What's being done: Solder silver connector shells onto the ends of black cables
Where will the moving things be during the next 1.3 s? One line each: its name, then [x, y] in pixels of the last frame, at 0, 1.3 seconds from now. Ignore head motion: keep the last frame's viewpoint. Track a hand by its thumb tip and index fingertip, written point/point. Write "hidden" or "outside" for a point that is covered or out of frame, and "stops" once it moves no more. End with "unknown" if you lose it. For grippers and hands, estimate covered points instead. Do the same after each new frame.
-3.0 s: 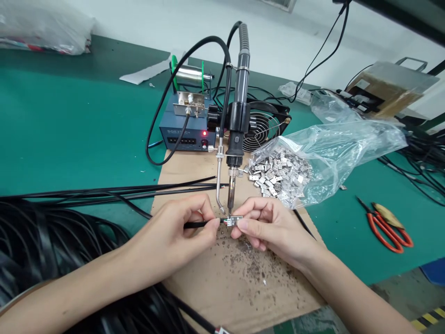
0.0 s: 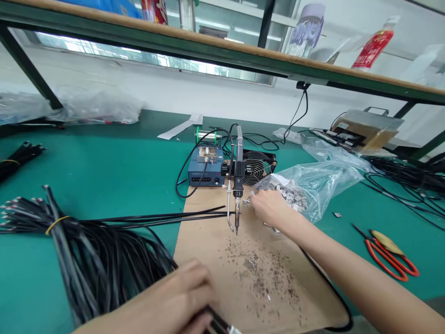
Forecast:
right hand: [250, 211]/[249, 202] [255, 252]/[259, 254]

